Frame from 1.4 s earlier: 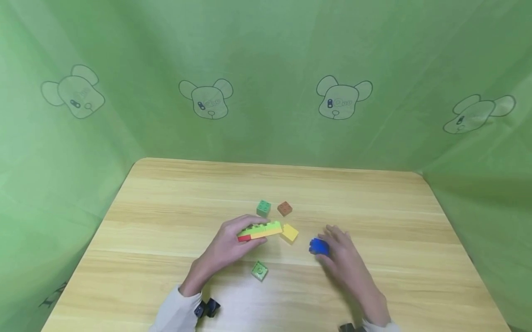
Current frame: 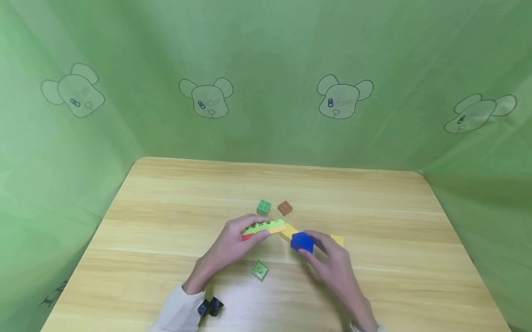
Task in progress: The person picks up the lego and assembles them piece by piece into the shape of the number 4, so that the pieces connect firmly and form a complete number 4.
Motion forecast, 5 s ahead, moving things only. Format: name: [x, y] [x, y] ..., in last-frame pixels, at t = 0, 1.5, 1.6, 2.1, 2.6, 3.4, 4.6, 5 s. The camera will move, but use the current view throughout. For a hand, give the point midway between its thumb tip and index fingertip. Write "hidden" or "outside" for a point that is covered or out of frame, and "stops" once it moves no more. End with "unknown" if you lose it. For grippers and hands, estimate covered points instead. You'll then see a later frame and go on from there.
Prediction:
long lime green, yellow and red lego bar: [263, 229] [274, 233] [274, 233] [276, 235] [274, 236] [271, 231] [267, 229] [267, 229]
blue lego brick: [303, 243] [289, 248] [290, 249] [292, 248] [290, 249] [289, 246] [285, 244] [285, 244]
left hand: [284, 226] [296, 231] [297, 232] [299, 235] [297, 236] [294, 231] [289, 229] [290, 228]
right hand: [314, 241] [305, 240] [305, 240] [306, 239] [305, 240] [315, 237] [344, 233] [347, 237]

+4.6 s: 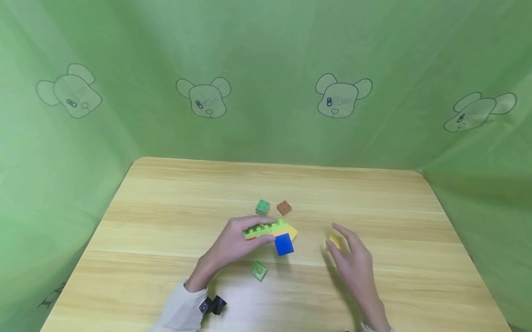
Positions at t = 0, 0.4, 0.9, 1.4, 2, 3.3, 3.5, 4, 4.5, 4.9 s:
yellow lego brick: [334, 242] [334, 242] [334, 243] [335, 244] [326, 244] [296, 256] [296, 255] [296, 260] stops
right hand: [343, 233] [346, 237] [346, 240] [348, 241] [339, 240] [310, 246] stops

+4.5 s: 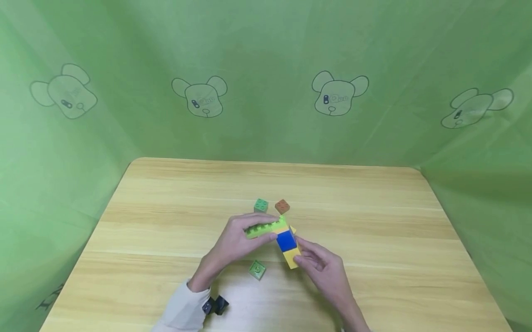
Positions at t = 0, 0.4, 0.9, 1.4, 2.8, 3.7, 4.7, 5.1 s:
long lime green, yellow and red lego bar: [267, 228] [268, 227] [271, 229] [271, 233] [288, 231] [295, 228] stops
blue lego brick: [287, 241] [288, 240] [289, 243] [287, 251] [302, 250] [310, 248] stops
yellow lego brick: [293, 258] [294, 258] [293, 261] [289, 270] [300, 270] [305, 268] stops
left hand: [290, 227] [292, 226] [294, 228] [295, 235] [289, 228] [288, 220] [301, 229] [301, 230]
right hand: [307, 246] [308, 246] [307, 246] [301, 243] [314, 235] [321, 234] stops

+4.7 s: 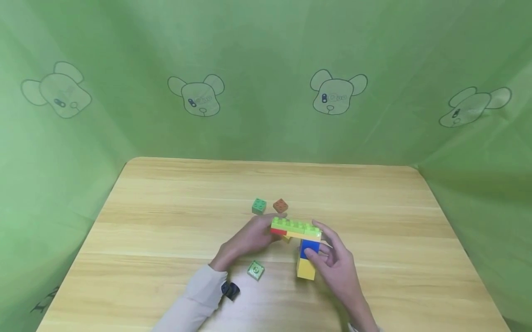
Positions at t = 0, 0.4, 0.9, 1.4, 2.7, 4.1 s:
yellow lego brick: [286, 239] [286, 239] [286, 241] [285, 241] [275, 237] [275, 217]
left hand: [299, 229] [299, 229] [298, 230] [294, 232] [291, 226] [294, 214]

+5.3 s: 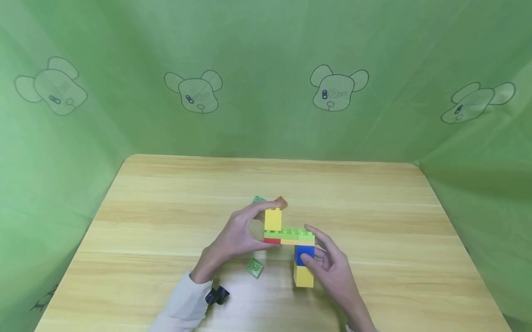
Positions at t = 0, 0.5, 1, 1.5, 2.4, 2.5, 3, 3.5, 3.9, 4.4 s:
long lime green, yellow and red lego bar: [289, 237] [289, 238] [289, 239] [290, 235] [286, 233] [286, 232] [272, 227] [266, 223] stops
blue lego brick: [305, 255] [305, 255] [304, 256] [305, 253] [301, 251] [300, 251] [285, 245] [280, 241] stops
yellow lego brick: [303, 277] [305, 278] [304, 279] [305, 274] [300, 271] [298, 270] [283, 263] [279, 260] stops
yellow lego brick: [274, 219] [273, 220] [272, 222] [273, 220] [271, 216] [269, 216] [257, 211] [250, 208] stops
left hand: [292, 225] [291, 226] [290, 227] [292, 223] [288, 218] [288, 218] [276, 214] [270, 210] stops
right hand: [317, 240] [318, 239] [317, 240] [317, 237] [313, 235] [311, 236] [312, 224] [290, 218] [280, 208] [270, 207]

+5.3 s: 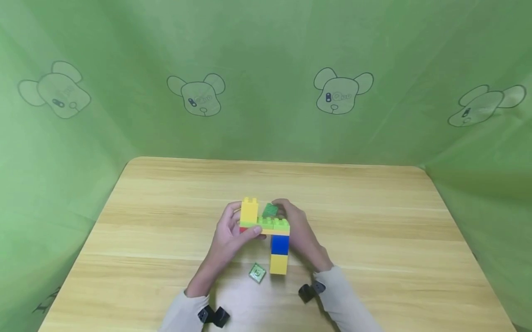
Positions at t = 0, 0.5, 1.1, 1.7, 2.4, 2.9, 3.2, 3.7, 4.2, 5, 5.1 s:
dark green lego brick: [270, 211] [273, 210] [284, 211] [287, 213] [284, 215] [286, 218] [287, 220] [287, 215] [282, 212] [274, 211] [274, 211]
right hand: [284, 210] [289, 207] [301, 202] [305, 204] [296, 219] [297, 222] [298, 223] [297, 219] [295, 216] [301, 205] [299, 206]

